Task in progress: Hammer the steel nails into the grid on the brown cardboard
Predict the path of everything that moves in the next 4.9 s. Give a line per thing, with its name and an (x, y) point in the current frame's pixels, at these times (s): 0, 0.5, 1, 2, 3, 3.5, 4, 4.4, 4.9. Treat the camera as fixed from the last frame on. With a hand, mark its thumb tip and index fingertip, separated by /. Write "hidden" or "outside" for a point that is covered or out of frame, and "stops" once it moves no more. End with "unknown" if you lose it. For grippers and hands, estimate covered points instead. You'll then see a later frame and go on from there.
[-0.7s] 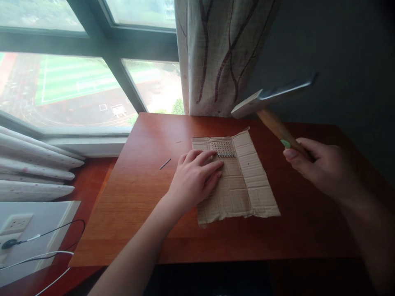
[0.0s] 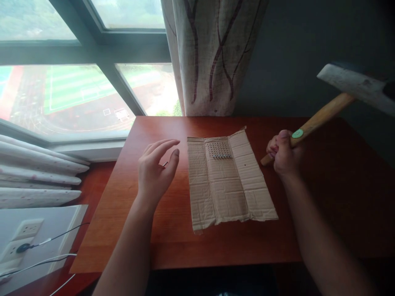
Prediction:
hammer with wooden handle: (327, 112) (334, 116) (330, 117) (328, 115) (327, 116) (308, 110) (251, 143) (247, 143) (252, 138)
steel nail: (163, 166) (165, 164) (165, 165) (210, 148) (212, 154) stops
left hand: (177, 151)/(180, 143) (164, 162)/(163, 164) (164, 166)/(163, 168) (209, 153)/(208, 150) (211, 154)/(211, 153) stops
right hand: (282, 131)/(281, 149) (287, 132)/(285, 152) (285, 134)/(283, 153) (284, 134)/(281, 152) (283, 135)/(281, 153) (278, 138)/(281, 153) (276, 161)/(294, 170) (274, 161)/(297, 172) (275, 160)/(298, 172)

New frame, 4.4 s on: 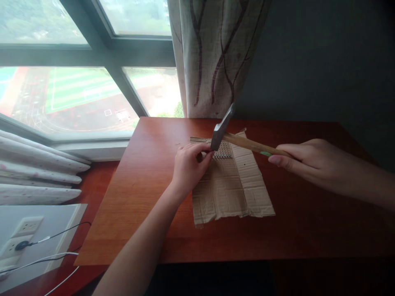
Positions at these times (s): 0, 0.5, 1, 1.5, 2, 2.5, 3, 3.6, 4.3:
hammer with wooden handle: (246, 143) (251, 139) (244, 145) (244, 148) (249, 144) (248, 147) (245, 150) (239, 151) (248, 145)
left hand: (211, 153)/(212, 153) (211, 153)/(212, 153) (210, 154)/(212, 154) (211, 155)/(213, 155) (208, 157)/(210, 153) (216, 177)/(221, 167) stops
right hand: (270, 159)/(292, 170) (271, 158)/(293, 170) (266, 162)/(288, 172) (265, 165)/(284, 174) (270, 165)/(290, 175) (267, 166)/(288, 177) (263, 167)/(281, 179) (259, 166)/(277, 178) (265, 163)/(284, 175)

